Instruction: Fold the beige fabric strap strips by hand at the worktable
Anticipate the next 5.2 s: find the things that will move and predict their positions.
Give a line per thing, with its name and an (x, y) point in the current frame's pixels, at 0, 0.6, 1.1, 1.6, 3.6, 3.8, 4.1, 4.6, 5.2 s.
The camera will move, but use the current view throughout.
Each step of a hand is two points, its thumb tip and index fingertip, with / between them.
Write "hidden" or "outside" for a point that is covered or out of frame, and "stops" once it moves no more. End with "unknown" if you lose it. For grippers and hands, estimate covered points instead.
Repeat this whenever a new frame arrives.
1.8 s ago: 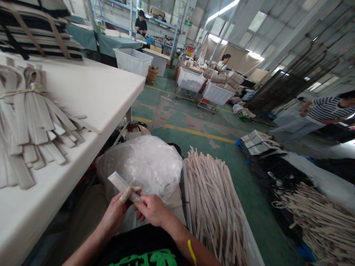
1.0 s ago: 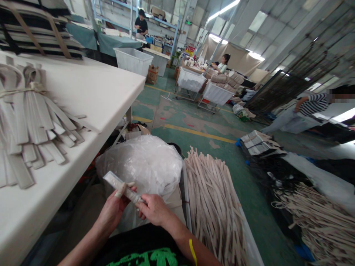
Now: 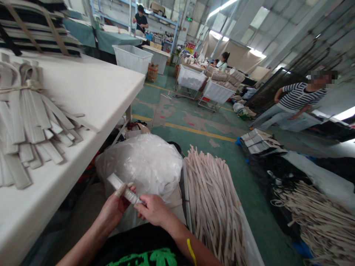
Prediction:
beige fabric strap: (134, 198) (134, 199) (133, 199) (136, 197) (146, 179) (156, 205) (143, 193) stops
clear plastic sleeve: (121, 187) (122, 187) (122, 187) (120, 183) (142, 176) (145, 184) (130, 174) (125, 174) (130, 180)
right hand: (136, 207)/(137, 210) (136, 207)/(136, 210) (135, 207)/(136, 210) (136, 204)/(136, 206) (145, 179)/(144, 182) (172, 169)/(158, 169) (145, 201)/(141, 205) (138, 196)/(135, 202) (138, 193)/(136, 201)

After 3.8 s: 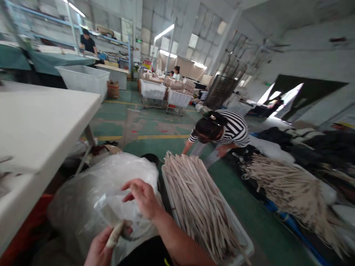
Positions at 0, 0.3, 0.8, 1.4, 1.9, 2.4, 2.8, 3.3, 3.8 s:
beige fabric strap: (125, 231) (108, 225) (103, 226) (105, 228) (106, 224) (104, 223) (102, 223) (98, 225) (94, 224)
clear plastic sleeve: (108, 213) (87, 209) (80, 212) (89, 216) (88, 208) (84, 212) (86, 218) (93, 223) (98, 225)
left hand: (123, 231)/(127, 229) (104, 218)/(111, 211) (104, 223)/(111, 219) (95, 220)/(104, 213) (101, 221)/(110, 217) (91, 220)/(99, 213) (90, 222)/(97, 214) (84, 221)/(94, 214) (86, 222)/(98, 215)
right hand: (132, 185)/(121, 189) (111, 233)/(110, 240) (100, 231)/(102, 240) (101, 228)/(104, 239) (99, 230)/(99, 231) (102, 228)/(103, 237) (102, 229)/(105, 238) (103, 229)/(105, 238) (103, 229)/(108, 239)

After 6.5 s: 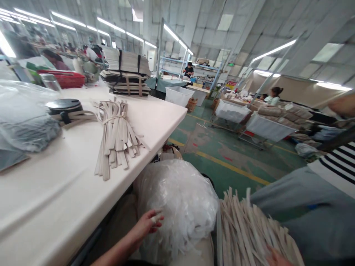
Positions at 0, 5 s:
left hand: (163, 215)/(163, 211) (159, 220)/(161, 227)

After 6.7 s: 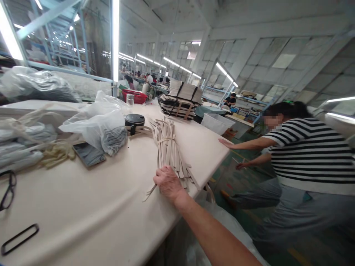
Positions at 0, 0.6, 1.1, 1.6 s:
clear plastic sleeve: hidden outside (193, 246) (191, 254)
beige fabric strap: (159, 176) (196, 231) outside outside

